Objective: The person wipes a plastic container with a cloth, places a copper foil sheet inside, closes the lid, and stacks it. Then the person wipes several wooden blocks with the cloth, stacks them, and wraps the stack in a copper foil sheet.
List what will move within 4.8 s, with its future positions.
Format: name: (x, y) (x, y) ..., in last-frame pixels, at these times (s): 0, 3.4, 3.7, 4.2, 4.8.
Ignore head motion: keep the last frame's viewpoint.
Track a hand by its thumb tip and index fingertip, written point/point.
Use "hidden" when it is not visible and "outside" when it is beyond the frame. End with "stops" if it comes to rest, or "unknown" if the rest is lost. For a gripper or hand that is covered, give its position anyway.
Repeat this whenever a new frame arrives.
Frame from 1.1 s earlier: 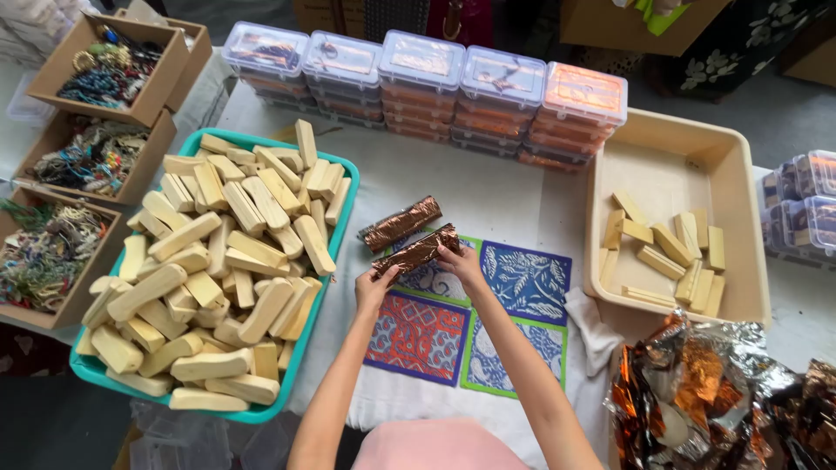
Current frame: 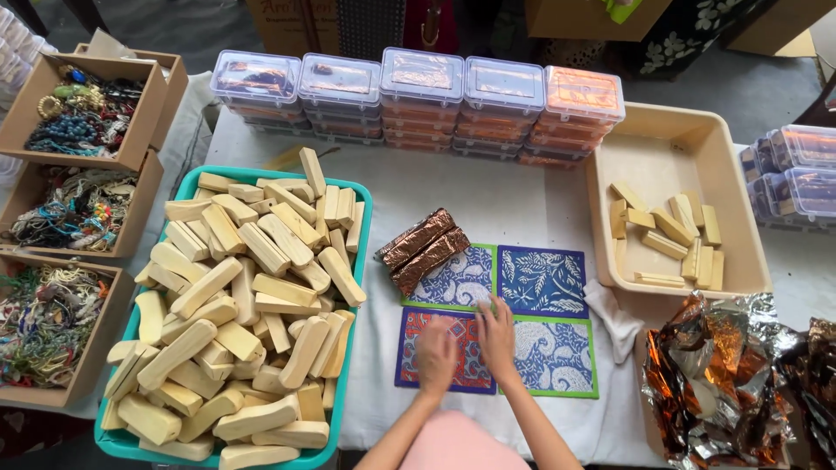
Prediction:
clear plastic container with hinged lid: hidden outside (652, 356) (510, 336) (511, 338)
left hand: (454, 339)/(450, 321) (512, 399)/(506, 375) (490, 402)/(485, 371) (463, 360)/(452, 334) (475, 306)/(474, 302)
right hand: (477, 315)/(480, 300) outside (693, 378)/(716, 381) (531, 359)/(555, 335) (540, 353)/(553, 335)

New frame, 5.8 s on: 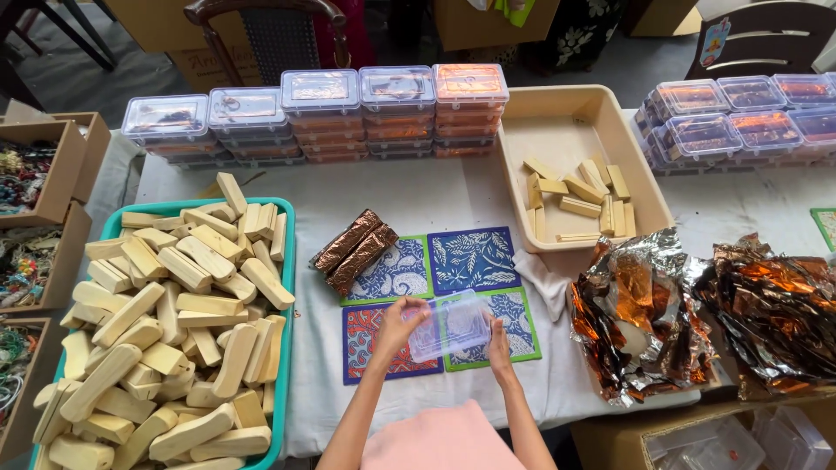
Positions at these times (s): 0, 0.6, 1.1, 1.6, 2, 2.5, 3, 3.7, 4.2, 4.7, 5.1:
clear plastic container with hinged lid: (448, 325) (445, 336) (456, 307) (468, 292) (452, 307) (437, 295) stops
white cloth: (542, 281) (542, 281) (542, 281) (542, 281) (542, 281) (542, 281) (542, 281) (542, 281) (542, 281) (532, 281) (466, 280)
left hand: (426, 313)/(421, 303) (438, 399)/(458, 389) (392, 371)/(406, 349) (446, 362)/(413, 349) (416, 320)/(389, 307) (435, 312)/(400, 295) (421, 321)/(417, 315) stops
right hand: (498, 318)/(482, 310) (472, 329)/(469, 317) (487, 319)/(498, 306) (484, 329)/(483, 330) (441, 362)/(437, 350) (475, 352)/(482, 329) (510, 336)/(524, 308) (513, 347)/(520, 314) (514, 342)/(519, 315) (533, 303)/(537, 286) (487, 285)/(485, 268)

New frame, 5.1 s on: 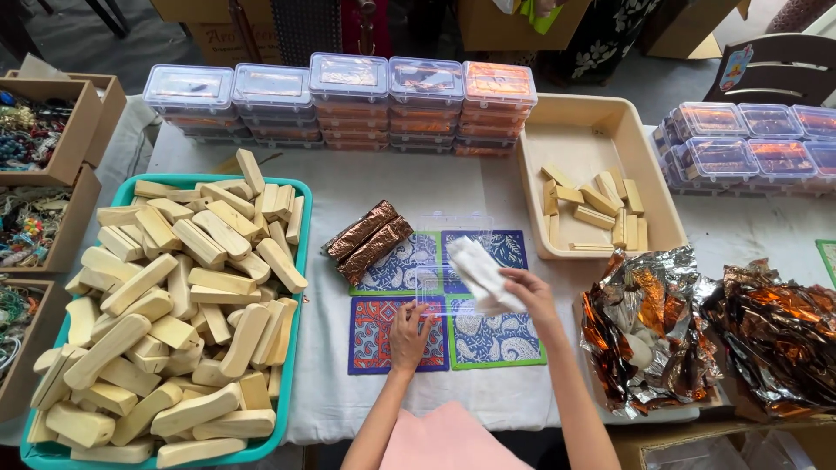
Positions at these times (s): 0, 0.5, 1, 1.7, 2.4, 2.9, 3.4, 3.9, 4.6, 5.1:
white cloth: (483, 277) (450, 275) (458, 284) (421, 278) (438, 293) (438, 293) (428, 290) (458, 294) (438, 298) (427, 292)
left hand: (432, 316)/(424, 304) (431, 315)/(424, 305) (429, 315)/(422, 305) (430, 314)/(410, 290) (430, 316)/(418, 292) stops
right hand: (505, 283)/(503, 267) (461, 294)/(450, 275) (471, 292)/(463, 283) (425, 291)/(417, 281) (460, 304)/(452, 304) (454, 305)/(446, 303) (431, 302)/(422, 280) (459, 300)/(467, 282) (446, 307)/(445, 301) (431, 298)/(420, 281)

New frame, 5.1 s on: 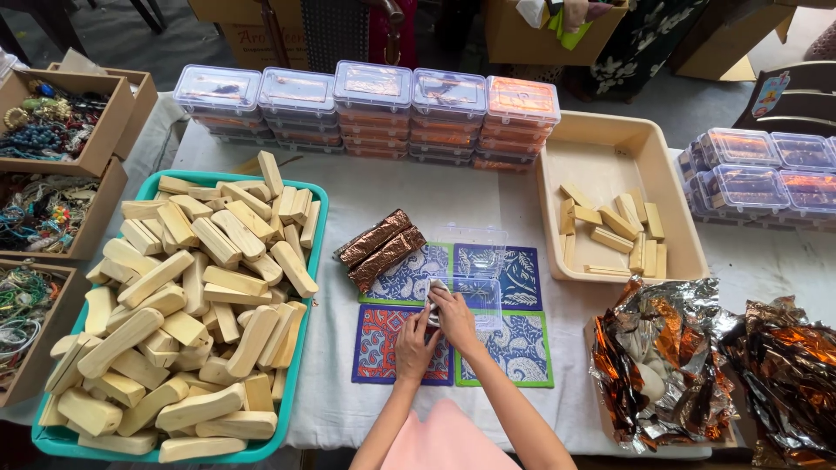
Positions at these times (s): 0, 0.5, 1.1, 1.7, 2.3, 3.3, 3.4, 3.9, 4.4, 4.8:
white cloth: (436, 302) (471, 303) (472, 304) (433, 307) (470, 300) (563, 292) (556, 297) (561, 310) stops
left hand: (439, 332)/(427, 302) (444, 330)/(427, 302) (443, 331)/(426, 302) (438, 331)/(426, 302) (432, 327)/(428, 302) (438, 327)/(429, 299) (437, 326)/(429, 299) (434, 314)/(416, 291) (391, 266)/(382, 242) (393, 269)/(383, 248)
right hand: (440, 309)/(430, 291) (480, 302)/(474, 290) (483, 308)/(478, 307) (440, 306)/(429, 299) (481, 300)/(476, 296) (561, 305)/(569, 286) (548, 310)/(559, 287) (489, 312)/(497, 292) stops

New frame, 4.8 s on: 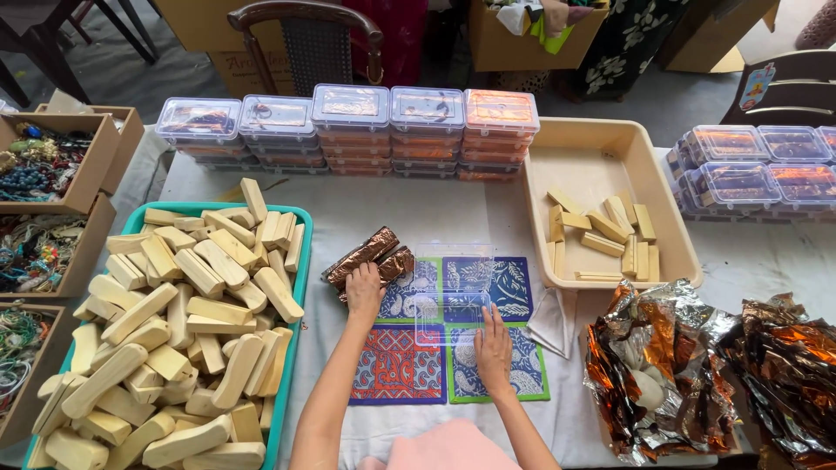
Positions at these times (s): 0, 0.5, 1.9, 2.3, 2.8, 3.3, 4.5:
copper foil-wrapped bundle: (381, 272) (401, 275) (462, 307) (464, 322) (465, 333) (460, 333) (452, 334)
left hand: (383, 290)/(372, 269) (407, 287)/(388, 270) (456, 328)/(450, 302) (452, 339)/(455, 313) (455, 348)/(457, 316) (444, 341)/(451, 321) (424, 332)/(422, 316)
right hand: (479, 330)/(485, 307) (460, 321)/(458, 303) (468, 311)/(470, 308) (466, 328)/(483, 329) (478, 337)/(489, 313) (487, 339)/(486, 331) (458, 341)/(472, 311)

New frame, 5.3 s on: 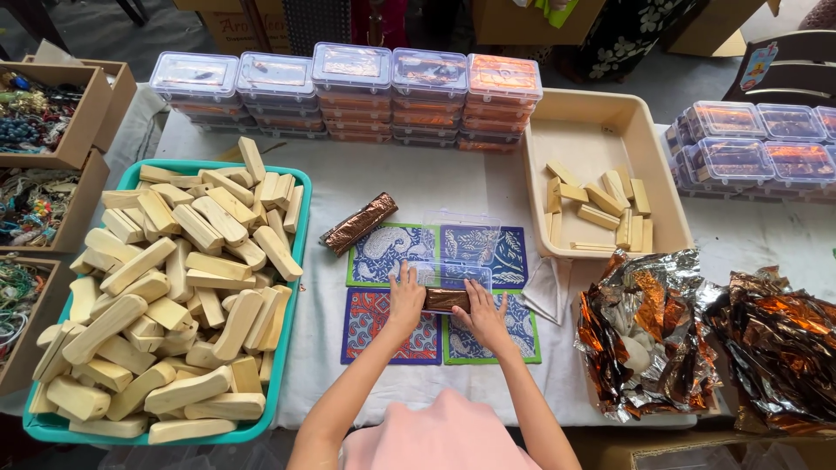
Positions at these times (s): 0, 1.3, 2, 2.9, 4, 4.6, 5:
copper foil-wrapped bundle: (359, 222) (359, 216) (367, 217) (456, 269) (451, 273) (448, 265) (448, 273)
left hand: (414, 300)/(415, 294) (378, 246)/(365, 228) (369, 235)/(352, 225) (442, 288)/(436, 264) (428, 288)/(428, 263) (428, 283)/(428, 256) (429, 289)/(426, 263)
right hand: (454, 308)/(467, 280) (487, 297)/(492, 283) (486, 300)/(494, 283) (479, 286)/(491, 270) (470, 272)/(481, 263) (468, 267)/(482, 254) (465, 276)/(478, 263)

